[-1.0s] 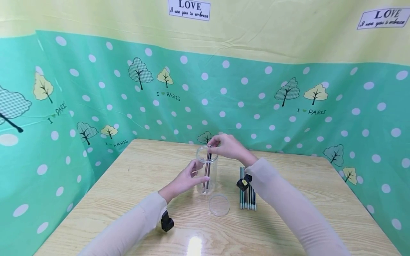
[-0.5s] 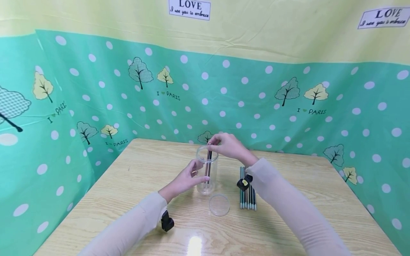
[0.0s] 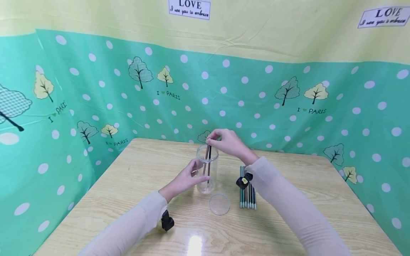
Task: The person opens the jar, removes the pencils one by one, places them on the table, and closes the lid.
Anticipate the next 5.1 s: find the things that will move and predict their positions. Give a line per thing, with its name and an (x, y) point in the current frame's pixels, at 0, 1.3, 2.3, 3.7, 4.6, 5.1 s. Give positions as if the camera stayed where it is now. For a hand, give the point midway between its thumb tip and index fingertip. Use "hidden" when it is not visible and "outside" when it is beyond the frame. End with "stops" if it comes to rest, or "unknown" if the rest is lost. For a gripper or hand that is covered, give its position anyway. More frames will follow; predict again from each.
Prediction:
red striped pencil: (206, 161) (221, 130) (255, 140) (262, 183) (257, 189) (256, 188)
right hand: (205, 142) (230, 106) (260, 111) (261, 161) (254, 171) (254, 171)

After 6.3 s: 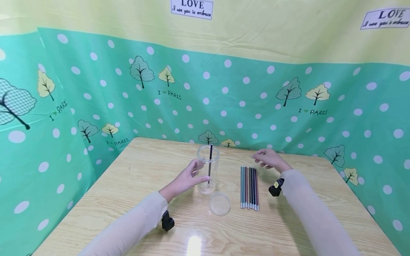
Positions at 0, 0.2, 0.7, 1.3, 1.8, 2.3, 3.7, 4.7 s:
black pencil: (210, 166) (210, 166) (210, 166) (210, 166) (210, 166) (210, 166) (212, 150) (225, 129)
right hand: (252, 157) (247, 153) (230, 147) (212, 147) (208, 148) (208, 148) (214, 132) (233, 108)

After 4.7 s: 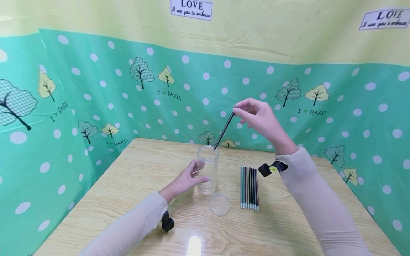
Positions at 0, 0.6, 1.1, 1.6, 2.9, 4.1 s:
black pencil: (224, 129) (246, 126) (260, 142) (269, 161) (264, 191) (260, 190)
right hand: (232, 109) (253, 104) (268, 117) (274, 137) (262, 171) (257, 173)

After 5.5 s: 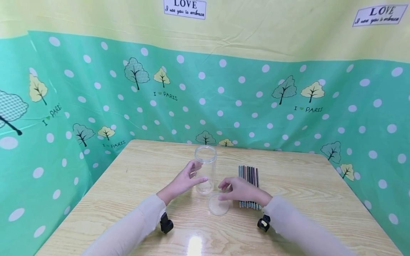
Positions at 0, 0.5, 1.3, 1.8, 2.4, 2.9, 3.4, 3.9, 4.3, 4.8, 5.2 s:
clear round jar lid: (218, 204) (218, 203) (227, 189) (229, 164) (221, 151) (210, 150) (206, 152) stops
right hand: (217, 195) (213, 206) (223, 189) (226, 165) (216, 151) (206, 151) (201, 152) (201, 153) (200, 153) (198, 148) (202, 150)

